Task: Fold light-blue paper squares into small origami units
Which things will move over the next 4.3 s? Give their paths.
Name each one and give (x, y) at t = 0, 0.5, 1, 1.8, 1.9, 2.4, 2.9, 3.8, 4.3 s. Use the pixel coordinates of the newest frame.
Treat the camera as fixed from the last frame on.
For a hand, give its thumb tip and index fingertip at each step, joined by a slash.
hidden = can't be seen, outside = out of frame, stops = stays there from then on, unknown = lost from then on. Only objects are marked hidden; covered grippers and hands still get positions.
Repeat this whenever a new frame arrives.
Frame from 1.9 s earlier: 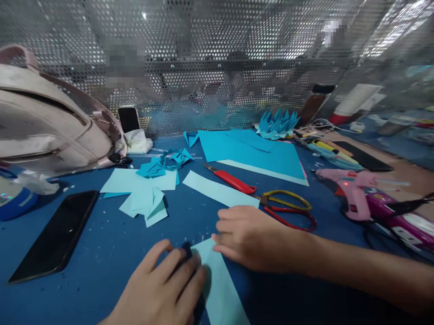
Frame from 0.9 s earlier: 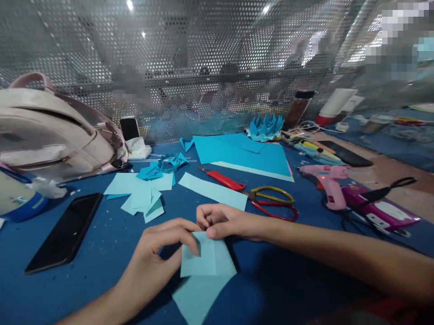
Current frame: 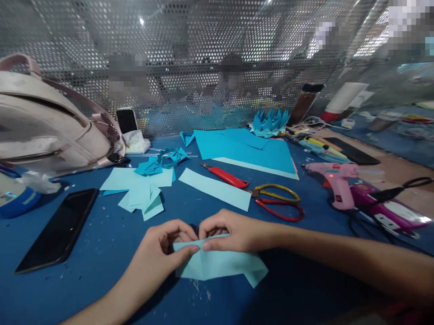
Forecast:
light-blue paper strip with creased end: (224, 263) (223, 263) (222, 264) (223, 267) (222, 266) (223, 266) (225, 250) (232, 266) (236, 260)
left hand: (200, 244)/(196, 244) (201, 245)/(196, 245) (200, 245)/(197, 244) (201, 249)/(196, 248) (200, 249)/(196, 249) (198, 244)/(194, 242) (200, 237)/(207, 211) (195, 230)/(193, 255) (200, 232)/(197, 257)
right hand: (203, 251)/(206, 252) (203, 252)/(206, 253) (201, 249)/(206, 253) (203, 251)/(208, 256) (204, 251)/(208, 256) (202, 248)/(210, 253) (197, 227)/(203, 225) (207, 197)/(212, 203) (197, 222)/(203, 226)

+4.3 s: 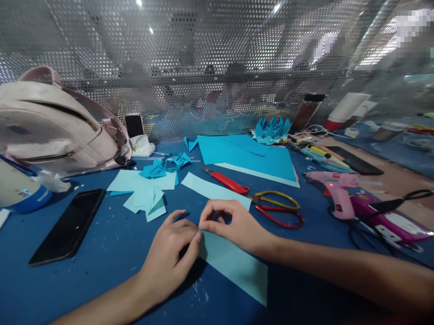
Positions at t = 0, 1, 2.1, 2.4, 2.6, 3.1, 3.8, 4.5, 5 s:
light-blue paper strip with creased end: (234, 262) (237, 257) (216, 242) (218, 248) (218, 251) (218, 250) (222, 251) (217, 237) (216, 235)
left hand: (201, 234)/(197, 258) (210, 242)/(223, 221) (205, 242)/(193, 234) (200, 234)/(197, 232) (199, 232)/(198, 234) (200, 231)/(199, 235) (197, 232)/(189, 240) (195, 226)/(185, 238) (193, 218)/(189, 231)
right hand: (198, 224)/(203, 228) (200, 223)/(203, 231) (200, 237)/(199, 227) (200, 236)/(201, 237) (200, 239)/(203, 241) (202, 237)/(205, 241) (200, 235)/(206, 236) (200, 223)/(213, 228) (202, 220)/(214, 226)

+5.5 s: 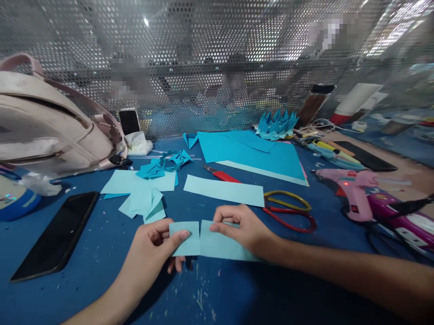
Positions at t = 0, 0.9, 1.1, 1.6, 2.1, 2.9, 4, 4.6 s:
light-blue paper strip with creased end: (219, 245) (227, 254) (227, 255) (230, 254) (192, 296) (187, 284) (190, 285) (193, 286)
left hand: (191, 227)/(187, 243) (188, 223)/(185, 232) (189, 222)/(184, 233) (199, 235)/(191, 231) (205, 250)/(202, 257) (206, 252)/(203, 254) (205, 258)/(203, 256) (205, 252)/(203, 262)
right hand: (206, 227)/(217, 233) (208, 260)/(215, 248) (206, 259)/(216, 248) (204, 245)/(205, 237) (223, 202)/(206, 226) (205, 262)/(210, 259) (209, 259)/(212, 258) (209, 255)/(211, 258)

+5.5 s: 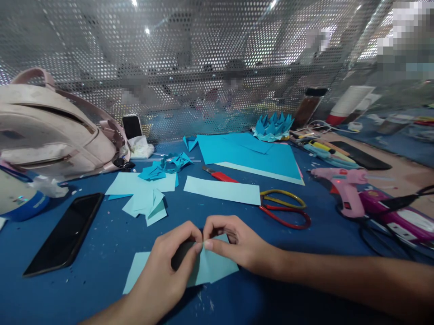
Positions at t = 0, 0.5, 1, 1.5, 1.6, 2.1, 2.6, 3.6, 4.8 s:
light-blue paper strip with creased end: (193, 271) (187, 269) (188, 269) (189, 267) (189, 268) (187, 266) (186, 267) (183, 267) (224, 251)
small light-blue paper square: hidden hidden hidden hidden hidden hidden hidden (218, 249) (206, 208)
left hand: (202, 238)/(199, 255) (199, 242)/(196, 249) (202, 242)/(197, 248) (203, 239)/(200, 246) (202, 239)/(200, 246) (199, 241)/(197, 244) (199, 243)/(198, 247) (198, 247)/(198, 249) (191, 223)/(193, 222)
right hand: (203, 244)/(209, 247) (202, 242)/(205, 244) (203, 239)/(206, 242) (203, 239)/(205, 243) (204, 238)/(206, 243) (201, 242)/(204, 240) (201, 242)/(207, 241) (200, 241)/(207, 239) (209, 226)/(215, 234)

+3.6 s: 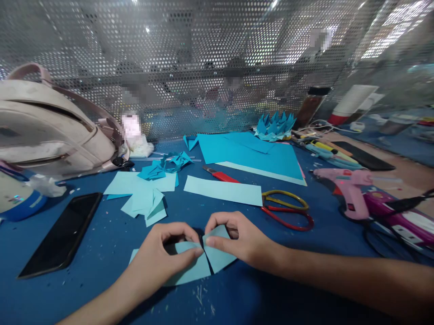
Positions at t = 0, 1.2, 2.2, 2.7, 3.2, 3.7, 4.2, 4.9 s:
light-blue paper strip with creased end: (183, 271) (225, 254) (228, 264) (225, 260) (223, 257) (226, 257) (225, 260) (228, 261)
small light-blue paper square: (219, 251) (207, 209) stops
left hand: (198, 249)/(198, 251) (191, 225)/(193, 223) (188, 250)/(195, 258) (186, 264)/(197, 262) (181, 259)/(189, 258) (183, 258)/(195, 256) (182, 253)/(190, 260) (187, 261)/(196, 257)
right hand: (200, 243)/(208, 241) (210, 228)/(216, 236) (210, 250)/(204, 254) (211, 251)/(206, 255) (211, 249)/(209, 253) (211, 251)/(210, 253) (213, 254)/(210, 255) (214, 254)/(210, 255)

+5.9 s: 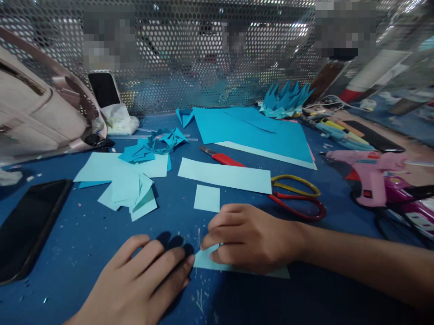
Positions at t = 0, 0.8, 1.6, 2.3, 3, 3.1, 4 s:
left hand: (188, 272)/(195, 263) (183, 285)/(189, 264) (183, 290)/(190, 267) (186, 288)/(191, 276) (180, 287)/(187, 275) stops

